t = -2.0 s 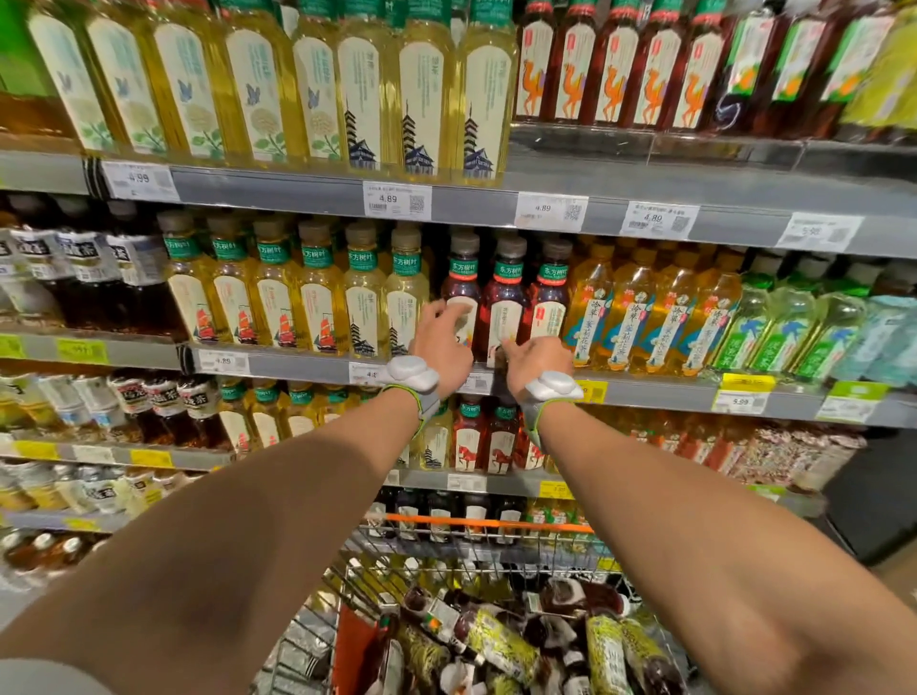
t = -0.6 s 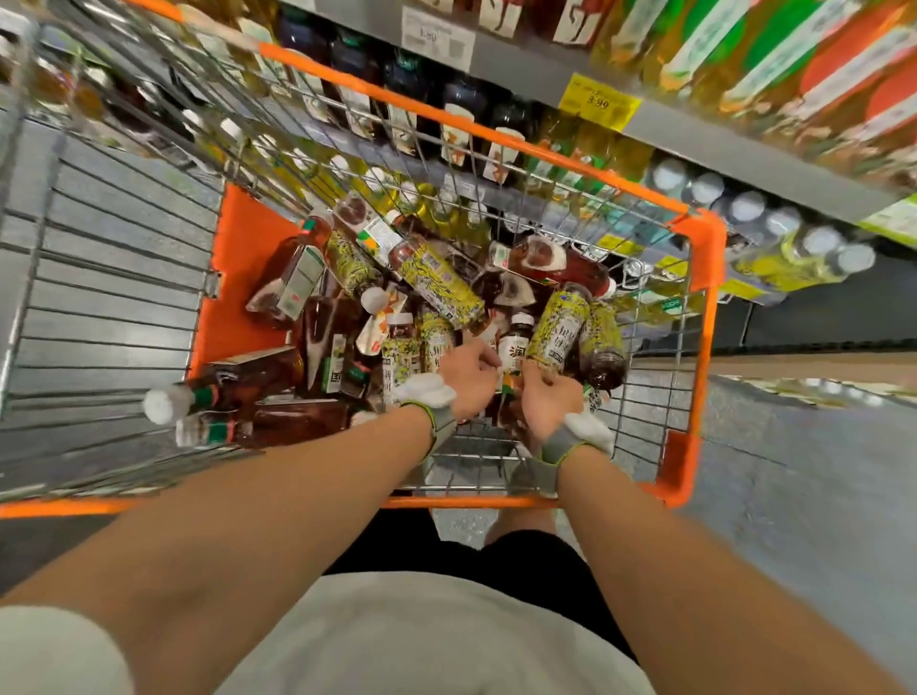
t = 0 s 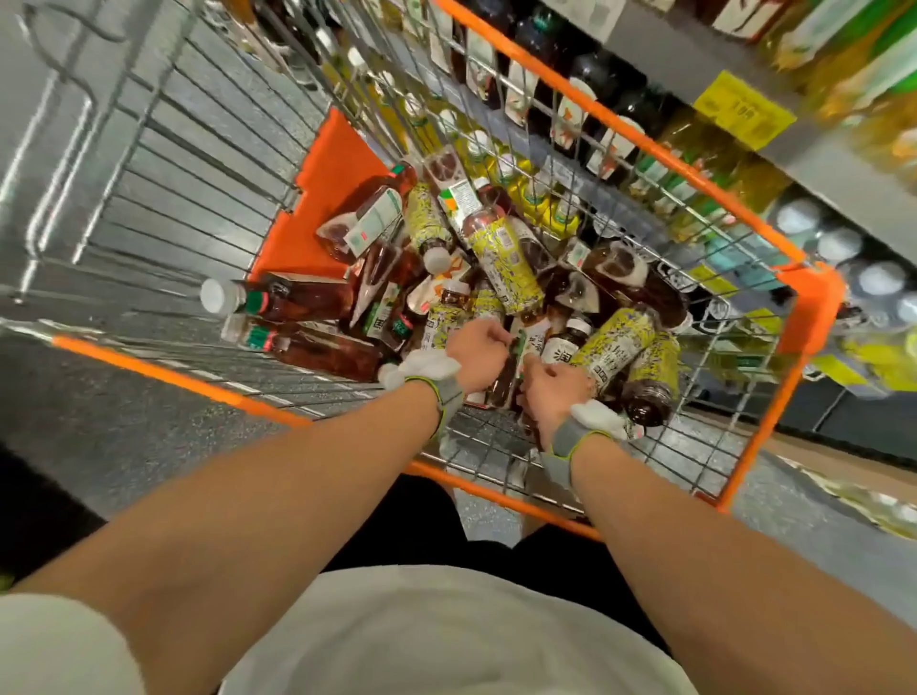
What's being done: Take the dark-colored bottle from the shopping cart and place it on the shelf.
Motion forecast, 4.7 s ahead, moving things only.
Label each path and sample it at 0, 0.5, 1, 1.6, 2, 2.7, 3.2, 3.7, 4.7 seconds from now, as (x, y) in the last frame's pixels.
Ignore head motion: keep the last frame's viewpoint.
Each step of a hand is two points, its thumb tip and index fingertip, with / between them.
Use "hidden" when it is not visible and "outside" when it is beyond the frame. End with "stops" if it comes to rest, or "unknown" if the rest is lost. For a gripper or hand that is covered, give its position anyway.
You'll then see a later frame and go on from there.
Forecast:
dark tea bottle with green neck band: (318, 351) (318, 351) (299, 346) (309, 347) (346, 324) (428, 257) hidden hidden hidden
dark tea bottle with green neck band: (294, 298) (293, 297) (293, 296) (300, 291) (300, 247) (343, 201) hidden hidden hidden
left hand: (497, 352)/(513, 343) (305, 253)/(317, 252) (239, 300)/(259, 261) (264, 289)/(265, 265) (265, 240)/(268, 209) (322, 137)/(305, 39) unknown
right hand: (526, 355)/(522, 393) (347, 309)/(360, 338) (302, 352)/(317, 336) (314, 382)/(324, 329) (344, 350)/(363, 303) (392, 285)/(445, 240) unknown

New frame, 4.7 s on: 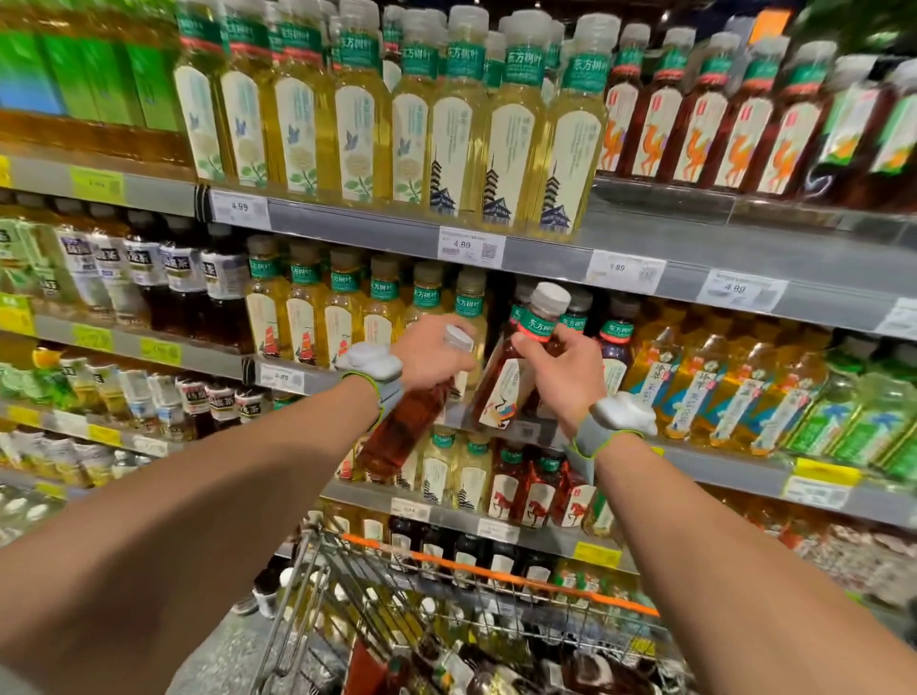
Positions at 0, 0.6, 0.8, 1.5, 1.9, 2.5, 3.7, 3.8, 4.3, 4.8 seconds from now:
dark tea bottle with green neck band: (516, 364) (522, 353) (522, 355) (513, 354) (514, 346) (518, 337) stops
dark tea bottle with green neck band: (408, 416) (461, 352) (458, 357) (418, 418) (416, 423) (436, 394) (611, 370) (615, 371) (613, 368) (608, 366)
left hand: (473, 361)/(474, 337) (461, 365)/(485, 320) (461, 367)/(484, 320) (466, 369)/(482, 320) (468, 369)/(483, 320) (490, 298)/(464, 314) (548, 375)/(576, 334) (550, 380)/(582, 333) stops
right hand: (516, 332)/(521, 332) (517, 329)/(532, 322) (514, 337)/(532, 330) (500, 333)/(531, 338) (503, 324)/(531, 345) (426, 401)/(453, 383) (584, 373)/(622, 343) stops

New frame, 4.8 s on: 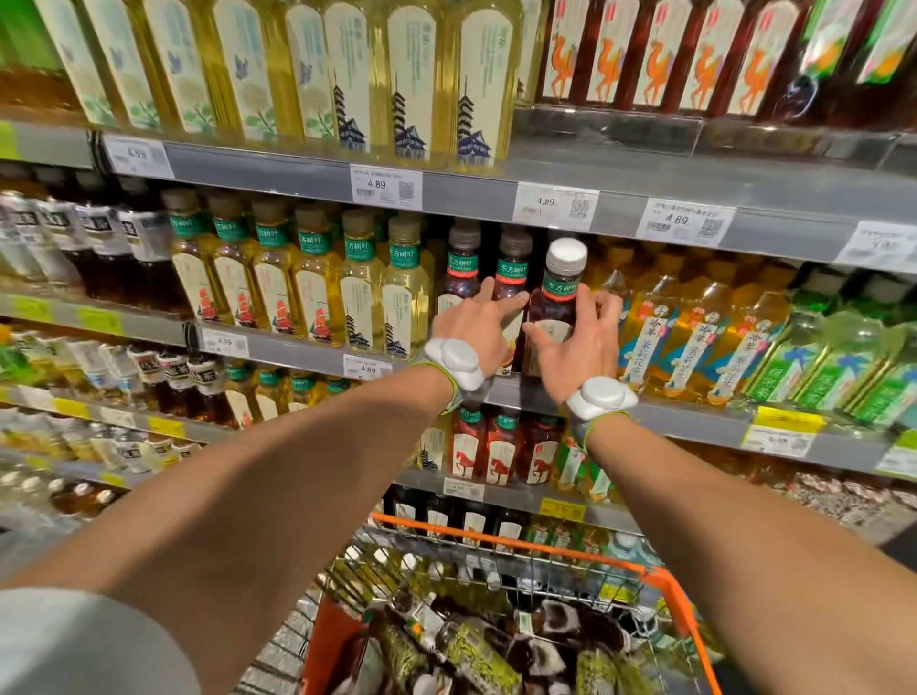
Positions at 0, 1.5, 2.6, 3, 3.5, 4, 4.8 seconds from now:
dark tea bottle with green neck band: hidden (380, 681) (347, 641) (347, 642) (380, 658) (498, 348) (482, 316)
left hand: (495, 334)/(526, 287) (485, 350)/(522, 294) (345, 685)/(345, 678) (333, 678)/(350, 670) (387, 635)/(381, 647) (465, 546)/(435, 547) (530, 306)/(504, 296)
right hand: (528, 326)/(570, 290) (544, 360)/(542, 371) (371, 664)/(374, 673) (359, 662)/(365, 679) (396, 669)/(401, 669) (447, 588)/(460, 574) (496, 358)/(523, 341)

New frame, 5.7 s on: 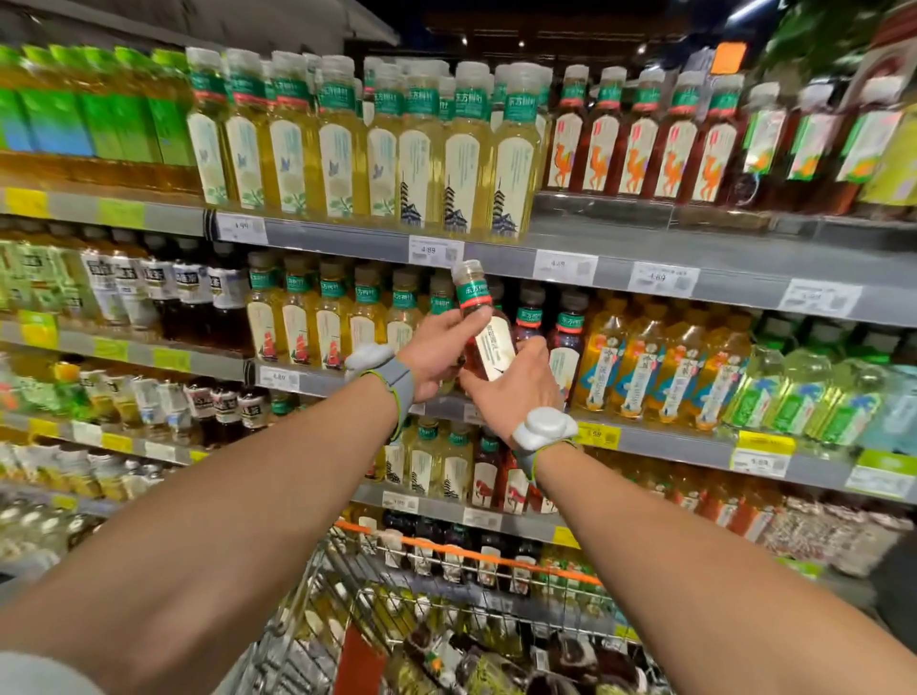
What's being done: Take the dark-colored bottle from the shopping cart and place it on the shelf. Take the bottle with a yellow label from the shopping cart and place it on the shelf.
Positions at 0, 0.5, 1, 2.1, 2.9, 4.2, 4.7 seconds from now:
dark tea bottle with green neck band: (486, 332) (518, 360) (526, 348) (519, 352) (521, 351) hidden hidden
wire shopping cart with orange trim: (458, 631) (458, 631) (458, 631) (458, 631) (458, 631) outside outside
left hand: (489, 313)/(493, 326) (521, 342)/(519, 320) (482, 359)/(502, 321) (477, 364)/(501, 322) (484, 364)/(503, 322) outside outside
right hand: (460, 367)/(517, 354) (499, 362)/(537, 330) (500, 357)/(543, 326) (495, 360)/(539, 332) (528, 378)/(525, 359) outside unknown

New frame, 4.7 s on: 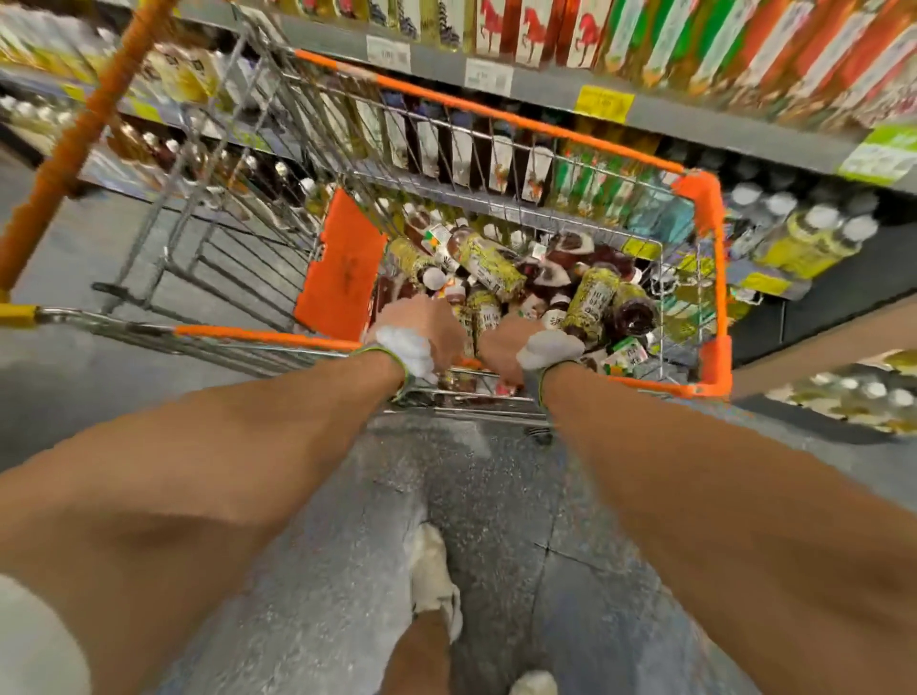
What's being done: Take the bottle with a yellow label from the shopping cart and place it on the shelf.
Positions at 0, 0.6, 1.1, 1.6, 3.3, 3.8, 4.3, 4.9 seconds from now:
wire shopping cart with orange trim: (458, 265) (533, 327) (602, 334) (623, 354) (634, 319) stops
yellow-label tea bottle: (487, 265) (487, 265) (487, 265) hidden hidden (550, 331) (588, 322) (650, 190)
yellow-label tea bottle: (590, 301) (590, 301) (590, 301) hidden (707, 357) (685, 378) (696, 359) (752, 190)
left hand: (443, 333)/(435, 344) (527, 375)/(516, 403) (605, 382)/(583, 384) (652, 387)/(642, 415) unknown

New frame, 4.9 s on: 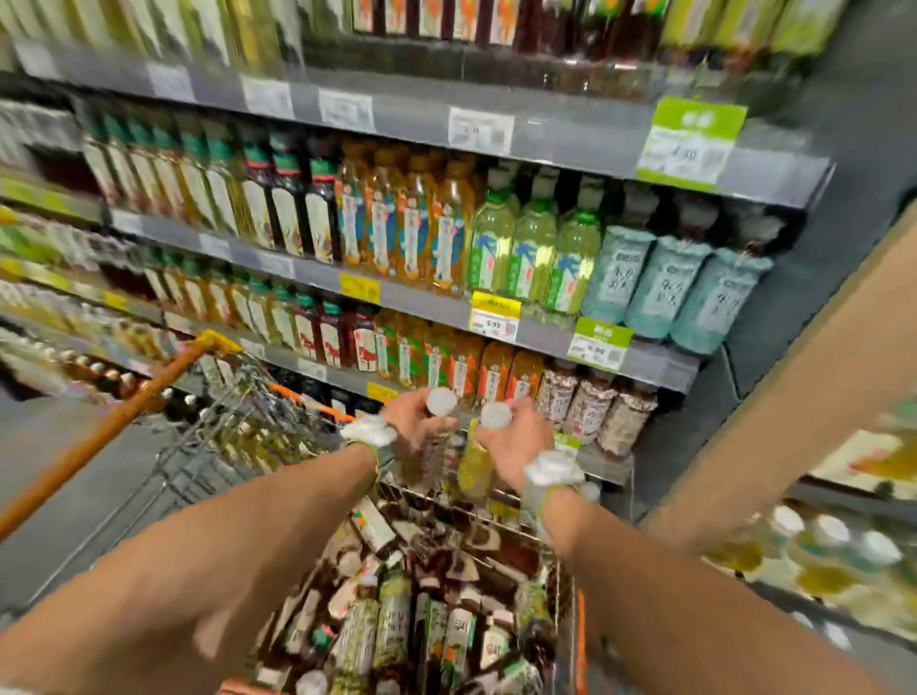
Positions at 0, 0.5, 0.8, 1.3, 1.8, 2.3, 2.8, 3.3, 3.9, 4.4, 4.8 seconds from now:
yellow-label tea bottle: (430, 447) (469, 249) (506, 74) outside (582, 22) (583, 28) (651, 19) (652, 17) (664, 25) (725, 27) (759, 32)
yellow-label tea bottle: (480, 459) (529, 263) (569, 99) outside (643, 24) (645, 25) (721, 10) (724, 18) (737, 17) (807, 12) (846, 15)
left hand: (455, 424)/(444, 402) (508, 179)/(485, 172) outside outside outside (616, 16)/outside (659, 50)/(637, 21) (652, 85)/(626, 56) (647, 96)/(635, 62) (711, 102)/(683, 72) (738, 100)/(704, 80)
right hand: (477, 431)/(498, 415) (522, 194)/(540, 185) outside outside outside outside (674, 30)/(712, 30) (685, 64)/(724, 61) (688, 55)/(746, 62) (767, 53)/(827, 65) (810, 55)/(846, 74)

